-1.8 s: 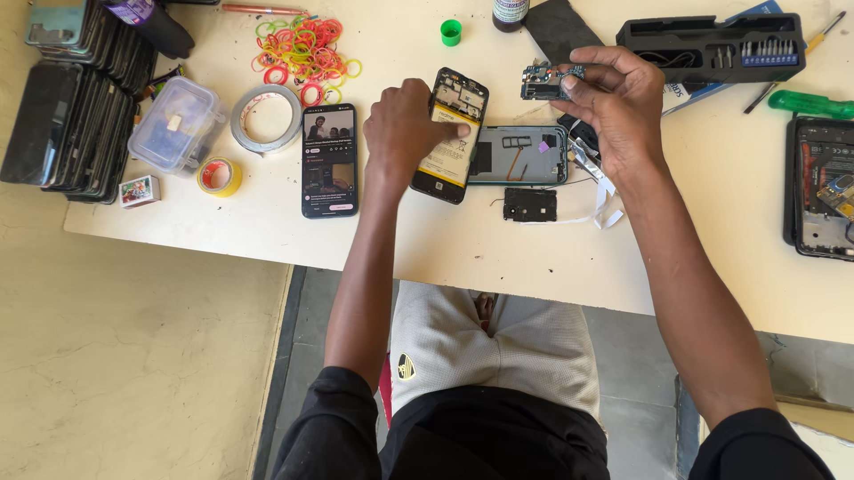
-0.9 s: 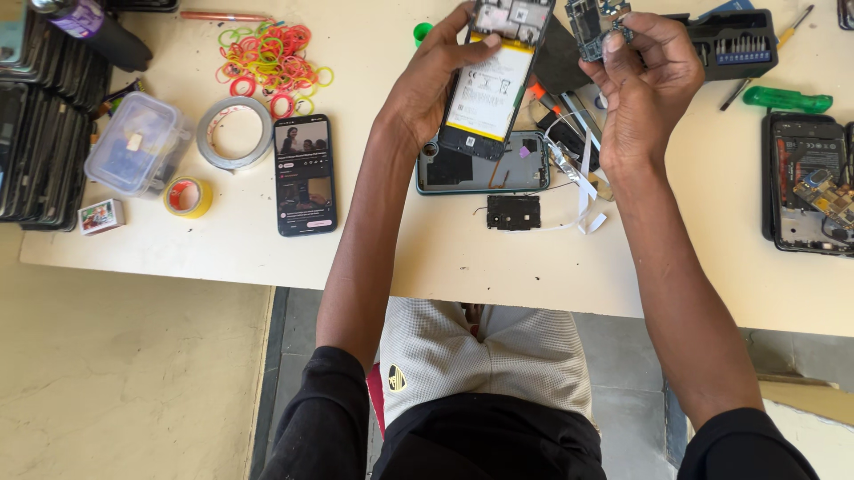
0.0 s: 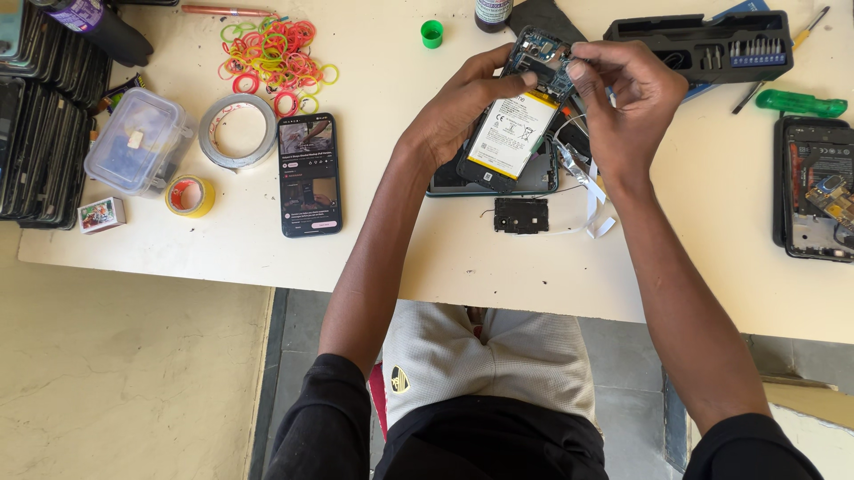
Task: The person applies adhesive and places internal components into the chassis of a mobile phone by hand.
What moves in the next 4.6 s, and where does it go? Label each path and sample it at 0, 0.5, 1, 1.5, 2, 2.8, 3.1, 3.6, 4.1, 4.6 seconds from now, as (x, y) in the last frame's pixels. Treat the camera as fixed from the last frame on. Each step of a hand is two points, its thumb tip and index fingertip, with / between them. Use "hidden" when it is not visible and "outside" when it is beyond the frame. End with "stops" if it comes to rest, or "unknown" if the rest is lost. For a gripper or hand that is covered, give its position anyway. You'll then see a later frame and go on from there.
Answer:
phone chassis with yellow-edged battery: (516, 115) (519, 115) (520, 120) (522, 123) (519, 125) (527, 125) (529, 126) stops
blue phone circuit board: (544, 61) (551, 65) (547, 69) (545, 71) (539, 75) (544, 75) (546, 76) (546, 83) (547, 79) (553, 78)
left hand: (532, 81)/(522, 51) (516, 45)/(538, 54) (520, 42)/(543, 65) (511, 53)/(507, 42) (511, 46)/(517, 44) (553, 103)/(550, 24) (555, 107)/(556, 47) (557, 114)/(553, 59) (540, 80)/(551, 46) (546, 81)/(539, 49)

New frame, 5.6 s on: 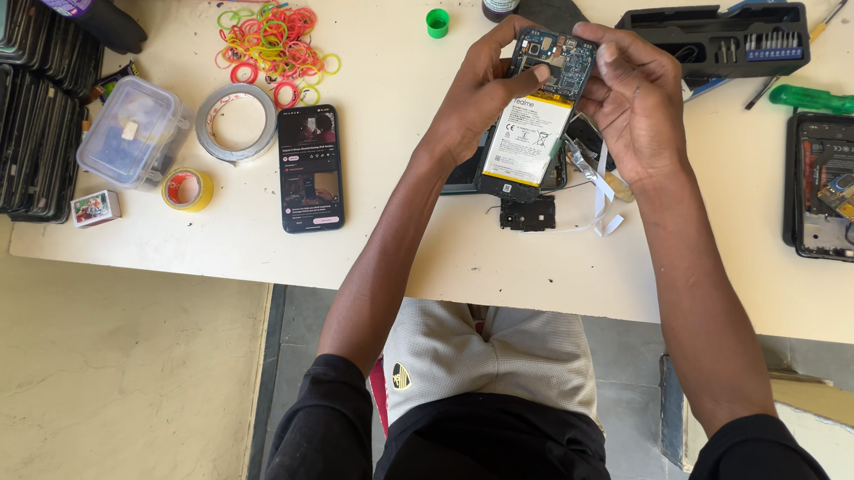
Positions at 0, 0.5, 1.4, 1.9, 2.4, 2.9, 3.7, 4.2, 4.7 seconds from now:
phone chassis with yellow-edged battery: (531, 115) (527, 110) (488, 60) (480, 53) (485, 52) (542, 79) (545, 87) (553, 93) (556, 95)
blue phone circuit board: (554, 63) (548, 53) (482, 10) (508, 13) (536, 17) (564, 21) (570, 28) (577, 35) (580, 28)
left hand: (548, 75)/(548, 43) (537, 45)/(551, 45) (495, 38)/(490, 8) (487, 17)/(499, 3) (487, 19)/(495, 1) (553, 77)/(557, 15) (560, 88)/(563, 29) (569, 86)/(566, 15) (561, 51)/(577, 35)
right hand: (604, 49)/(580, 30) (600, 52)/(577, 40) (596, 51)/(587, 40) (597, 52)/(588, 40) (594, 49)/(588, 36) (600, 56)/(587, 34) (581, 70)/(589, 30) (577, 68)/(591, 24) (575, 58)/(591, 12)

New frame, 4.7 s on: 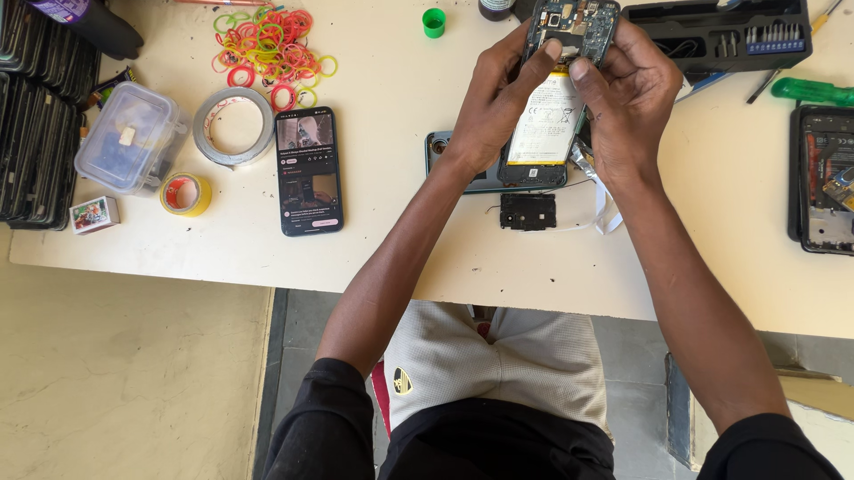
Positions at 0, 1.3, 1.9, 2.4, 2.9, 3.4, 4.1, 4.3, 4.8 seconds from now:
blue phone circuit board: (574, 29) (575, 30) (580, 33) (581, 37) (572, 37) (571, 39) (575, 45) stops
left hand: (555, 52)/(571, 36) (556, 52)/(574, 29) (563, 59)/(579, 39) (565, 59)/(583, 47) (561, 51)/(578, 46) (549, 49)/(569, 39) (555, 57)/(576, 54) (556, 61)/(577, 45) (554, 56)/(574, 54)
right hand: (569, 59)/(584, 13) (574, 67)/(606, 38) (573, 66)/(624, 20) (572, 71)/(626, 28) (569, 73)/(610, 5) (561, 84)/(602, 6) (558, 78)/(596, 20) stops

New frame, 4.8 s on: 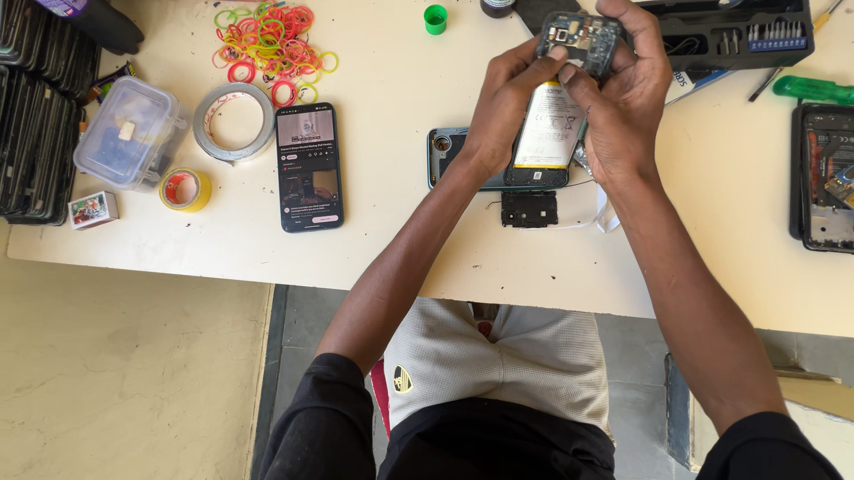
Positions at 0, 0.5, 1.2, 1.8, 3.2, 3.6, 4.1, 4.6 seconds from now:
phone chassis with yellow-edged battery: (554, 104) (548, 101) (546, 99) (542, 99) (545, 105) (541, 108) (484, 72) (473, 72)
blue phone circuit board: (578, 43) (563, 37) (565, 34) (556, 37) (562, 44) (554, 49) (472, 20) (457, 21)
left hand: (560, 52)/(579, 51) (538, 53)/(556, 49) (561, 75)/(562, 51) (556, 67)/(557, 54) (565, 67)/(559, 67) (563, 62)/(559, 63) (471, 17)/(466, 17) (468, 24)/(462, 7)
right hand: (560, 73)/(601, 13) (611, 69)/(588, 10) (585, 79)/(590, 5) (572, 77)/(587, 6) (576, 76)/(583, 19) (594, 62)/(576, 29) (573, 61)/(566, 41) (521, 153)/(518, 135)

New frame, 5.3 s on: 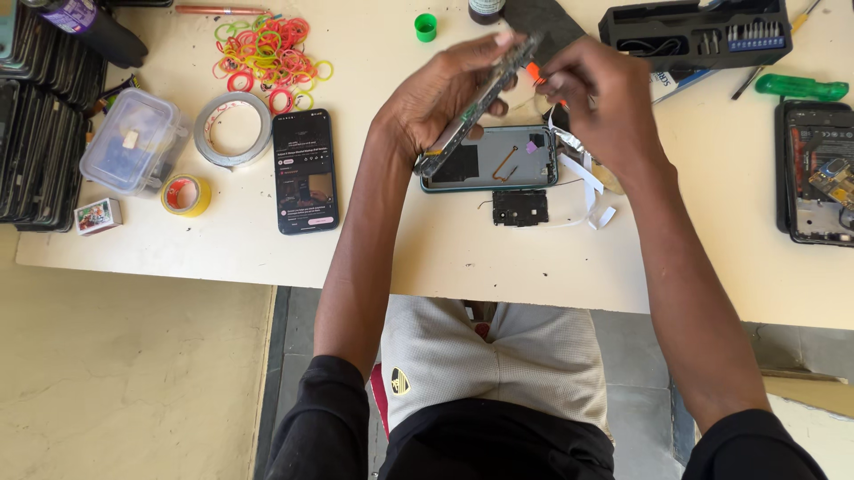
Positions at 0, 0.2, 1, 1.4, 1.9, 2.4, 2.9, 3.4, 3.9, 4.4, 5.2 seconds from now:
phone chassis with yellow-edged battery: (478, 105) (488, 122) (479, 134) (480, 133) (477, 136) (496, 130) (526, 118) (527, 114) (514, 105) (513, 123) (516, 128)
blue phone circuit board: (515, 57) (534, 77) (530, 97) (534, 95) (529, 97) (518, 71) (520, 60) (522, 60) (501, 47) (517, 65) (521, 68)
left hand: (500, 45)/(524, 50) (526, 54)/(528, 91) (520, 80)/(533, 98) (518, 86)/(530, 99) (520, 84)/(530, 100) (518, 73)/(523, 49) (541, 67)/(526, 43) (547, 69)/(525, 44) (520, 53)/(502, 32) (538, 75)/(520, 40) (543, 76)/(525, 44)
right hand: (555, 67)/(551, 67) (581, 49)/(581, 40) (569, 59)/(584, 47) (562, 71)/(569, 42) (565, 77)/(569, 86) (595, 52)/(606, 43) (594, 44)/(603, 49) (578, 63)/(600, 53) (595, 53)/(545, 43) (557, 63)/(556, 72) (562, 64)/(564, 91)

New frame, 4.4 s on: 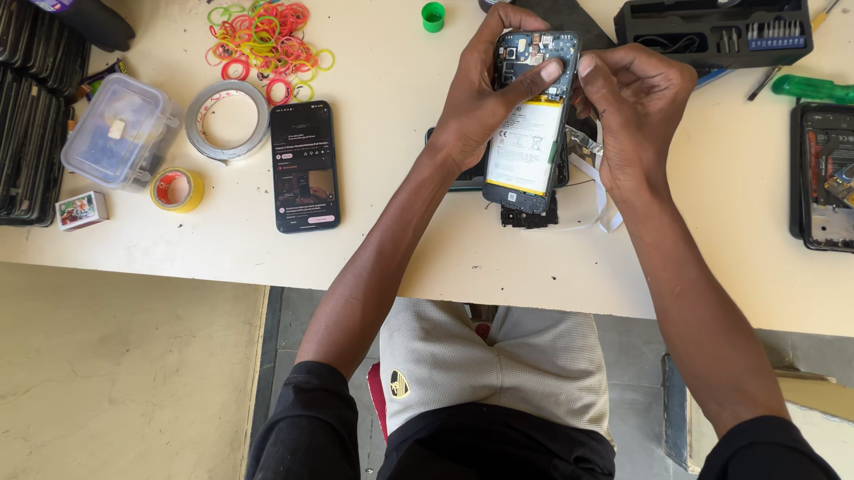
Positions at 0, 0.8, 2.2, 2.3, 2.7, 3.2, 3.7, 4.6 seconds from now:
phone chassis with yellow-edged battery: (530, 123) (533, 127) (486, 89) (492, 82) (477, 76) (464, 75) (489, 82) (566, 113)
blue phone circuit board: (538, 61) (542, 65) (487, 22) (480, 17) (462, 11) (437, 12) (464, 21) (547, 49)
left hand: (560, 73)/(542, 35) (566, 73)/(547, 39) (485, 30)/(522, 15) (481, 21)/(506, 25) (463, 15)/(500, 6) (422, 2)/(471, 5) (428, 13)/(505, 17) (539, 58)/(554, 47)
right hand: (581, 61)/(578, 69) (587, 61)/(587, 90) (546, 154)/(534, 150) (558, 141)/(545, 133) (552, 130)/(545, 125) (540, 155)/(548, 133) (571, 145)/(571, 143) (548, 108)/(554, 81)

